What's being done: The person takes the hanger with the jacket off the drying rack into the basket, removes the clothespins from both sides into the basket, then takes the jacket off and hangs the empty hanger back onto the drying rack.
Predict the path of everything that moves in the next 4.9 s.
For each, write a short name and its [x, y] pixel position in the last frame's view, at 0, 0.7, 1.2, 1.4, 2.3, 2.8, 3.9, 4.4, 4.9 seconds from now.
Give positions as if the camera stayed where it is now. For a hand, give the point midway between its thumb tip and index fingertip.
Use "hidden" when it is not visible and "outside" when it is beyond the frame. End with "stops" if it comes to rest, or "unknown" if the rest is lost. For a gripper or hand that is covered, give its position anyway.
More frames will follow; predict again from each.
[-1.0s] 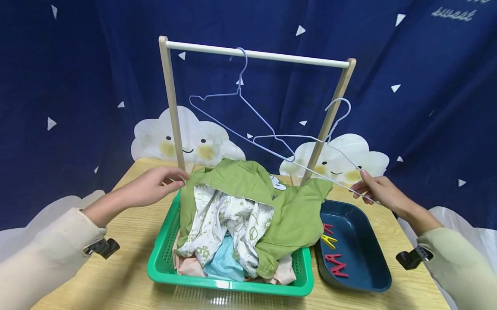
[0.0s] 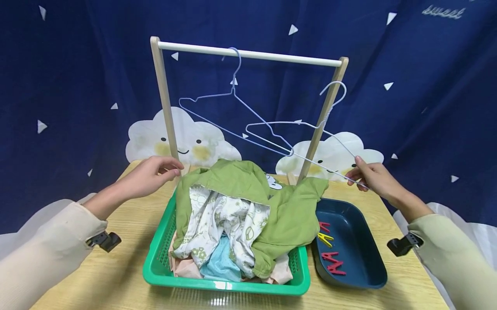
white wire hanger: [311, 145] [304, 125] [295, 109] [291, 108] [286, 117] [281, 117] [285, 118] stops
left hand: [183, 171] [182, 170] [184, 171] [186, 172] [189, 172] [193, 167] [210, 172] [210, 170] [209, 161]
right hand: [354, 168] [346, 151] [337, 136] [332, 134] [323, 140] [330, 155] [298, 181] [284, 192] [289, 186]

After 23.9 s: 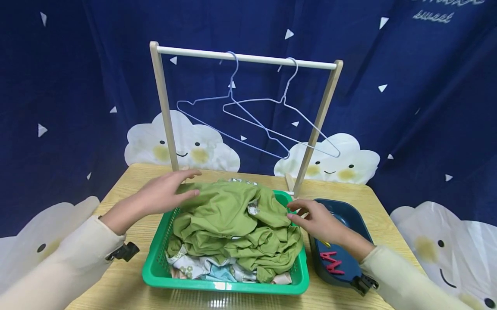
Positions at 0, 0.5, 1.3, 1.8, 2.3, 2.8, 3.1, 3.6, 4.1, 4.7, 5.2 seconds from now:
olive green jacket: [236, 226] [236, 226] [236, 226] [236, 226] [237, 221] [239, 216] [238, 212] [239, 206] [241, 200] stops
green plastic basket: [228, 241] [228, 241] [228, 241] [227, 241] [230, 235] [233, 228] [233, 223] [234, 217] [236, 211] stops
left hand: [202, 182] [180, 187] [165, 214] [168, 217] [171, 213] [175, 208] [176, 205] [179, 198] [182, 193] stops
right hand: [289, 211] [298, 219] [302, 228] [303, 228] [305, 226] [304, 219] [303, 215] [303, 210] [302, 203] stops

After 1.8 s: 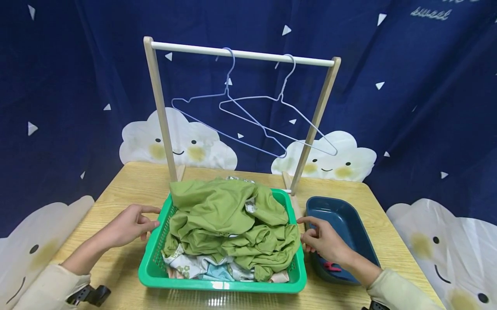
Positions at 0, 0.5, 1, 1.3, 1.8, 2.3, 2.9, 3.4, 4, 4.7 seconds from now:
olive green jacket: [233, 224] [234, 220] [236, 214] [236, 210] [237, 205] [238, 198] stops
green plastic basket: [224, 239] [227, 234] [230, 226] [230, 222] [231, 215] [233, 209] stops
left hand: [164, 217] [167, 212] [171, 207] [172, 203] [175, 197] [178, 192] stops
right hand: [301, 226] [302, 223] [301, 217] [300, 213] [300, 208] [299, 201] [300, 198] [299, 198] [314, 201] [355, 208]

